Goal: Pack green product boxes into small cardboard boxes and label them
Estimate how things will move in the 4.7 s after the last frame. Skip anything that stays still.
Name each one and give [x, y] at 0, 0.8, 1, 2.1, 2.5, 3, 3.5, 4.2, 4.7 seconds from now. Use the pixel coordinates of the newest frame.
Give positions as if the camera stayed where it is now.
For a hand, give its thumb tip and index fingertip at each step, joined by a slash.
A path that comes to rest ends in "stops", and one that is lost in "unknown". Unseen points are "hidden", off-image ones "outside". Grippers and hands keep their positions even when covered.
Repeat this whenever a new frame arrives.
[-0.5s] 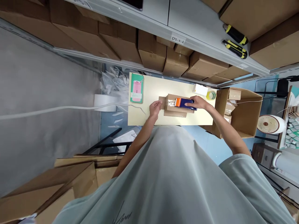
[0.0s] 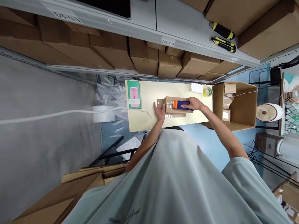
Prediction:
orange and blue tape dispenser: [183, 105] [182, 105] [187, 105] [199, 103] [196, 104] [205, 98] [203, 55] [192, 24] [192, 24]
small cardboard box: [177, 106] [179, 108] [181, 106] [180, 104] [181, 105] [188, 107] [184, 107] [184, 107] [181, 106]
left hand: [164, 103]/[160, 102] [179, 114]/[172, 94] [180, 113]/[170, 95] [180, 111]/[169, 95] [182, 112]/[170, 95] [199, 111]/[189, 91] [207, 60]/[193, 30] [186, 47]/[174, 33] [175, 107]/[167, 102]
right hand: [180, 107]/[186, 106] [179, 110]/[184, 104] [186, 108]/[190, 104] [200, 104]/[202, 101] [198, 105]/[198, 104] [206, 102]/[208, 101] [205, 63]/[208, 56] [204, 45]/[204, 34] unknown

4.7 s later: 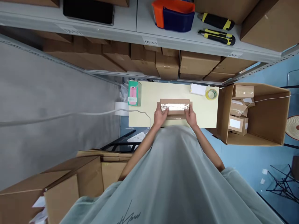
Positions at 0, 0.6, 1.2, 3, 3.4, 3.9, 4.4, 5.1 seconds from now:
left hand: [167, 108]/[161, 103] [164, 105]/[164, 106] [160, 107]/[164, 109] [158, 97]/[161, 99] [155, 103]/[157, 105] [159, 105]/[159, 101] [161, 110]/[160, 108] [162, 117]/[158, 107]

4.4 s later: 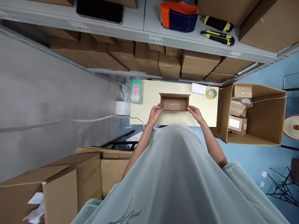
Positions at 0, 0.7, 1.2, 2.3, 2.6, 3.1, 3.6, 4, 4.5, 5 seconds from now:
small cardboard box: [175, 103] [173, 105] [173, 105] [142, 139] [126, 173] [106, 196] [102, 198] [103, 196] stops
left hand: [162, 107]/[162, 105] [163, 115]/[160, 105] [157, 107]/[156, 102] [135, 159]/[128, 156] [123, 194]/[117, 194] [110, 210]/[99, 218] [103, 215]/[93, 220] outside [46, 222]/[38, 220] [47, 221]/[43, 215]
right hand: [188, 108]/[187, 107] [184, 113]/[185, 106] [189, 106]/[191, 102] [153, 132]/[151, 122] [134, 165]/[127, 154] [107, 198]/[102, 181] [97, 203]/[96, 184] outside [51, 204]/[46, 200] [53, 199]/[54, 195]

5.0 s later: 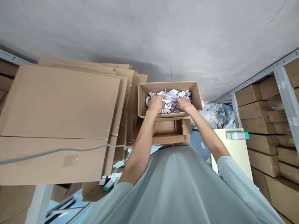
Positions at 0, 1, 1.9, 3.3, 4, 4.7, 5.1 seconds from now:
small cardboard box: [168, 130] [168, 130] [168, 130] [168, 130] [168, 130] [168, 133] [176, 141]
crumpled white paper wad: [180, 101] [175, 125] [195, 144] stops
crumpled white paper wad: hidden hidden [168, 95] [162, 132] [162, 129] [194, 136] [194, 136]
left hand: [163, 103]/[166, 99] [166, 132]/[170, 130] [164, 99]/[167, 92] [163, 131]/[163, 127] [159, 131]/[162, 129] [153, 135]/[152, 125] [162, 138]/[165, 129]
right hand: [179, 106]/[177, 103] [179, 127]/[178, 124] [174, 94]/[173, 91] [162, 136]/[159, 129] [163, 129]/[161, 126] [184, 133]/[185, 128] [196, 148]/[196, 143]

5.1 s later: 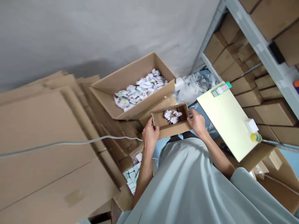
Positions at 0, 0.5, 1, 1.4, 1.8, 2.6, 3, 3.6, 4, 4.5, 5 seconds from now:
small cardboard box: [171, 121] [213, 119] [235, 122] [231, 119] [233, 119] [233, 119] [233, 119] [233, 119] [233, 119] [234, 118] [229, 119]
green and pink product box: [222, 90] [222, 90] [222, 90] [222, 90] [222, 90] [220, 89] [227, 89] [242, 119] [233, 118] [233, 117] [230, 118]
left hand: [156, 126]/[154, 117] [201, 115]/[201, 108] [227, 115]/[227, 110] [226, 112]/[225, 109] [226, 101]/[225, 99] [216, 97]/[213, 90] [220, 95]/[219, 89] [234, 113]/[240, 112] [226, 114]/[232, 112] [226, 109]/[228, 105] [221, 112]/[222, 107]
right hand: [190, 116]/[188, 112] [229, 125]/[227, 121] [243, 132]/[241, 129] [238, 131]/[236, 127] [247, 125]/[245, 123] [223, 88]/[225, 86] [234, 94]/[241, 87] [244, 127]/[252, 121] [235, 126]/[239, 121] [241, 128]/[242, 126] [235, 129]/[236, 128]

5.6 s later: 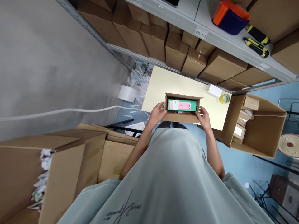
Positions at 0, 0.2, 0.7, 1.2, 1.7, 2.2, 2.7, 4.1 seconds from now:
small cardboard box: [182, 108] [178, 111] [138, 154] [109, 179] [105, 178] [101, 181] stops
green and pink product box: [182, 105] [178, 108] [135, 152] [106, 178] [99, 178] [80, 198] stops
crumpled white paper wad: hidden hidden hidden hidden hidden hidden [63, 175] [90, 183]
left hand: [165, 110]/[166, 103] [161, 117]/[159, 110] [131, 173]/[124, 170] [107, 198]/[101, 196] [103, 190]/[97, 187] outside [76, 172]/[62, 174] [88, 192]/[88, 188]
right hand: [196, 111]/[197, 106] [195, 111]/[195, 105] [149, 140]/[147, 132] [112, 167]/[115, 153] [100, 173]/[108, 158] [36, 203]/[45, 184] [66, 171]/[56, 174] [93, 177]/[94, 175]

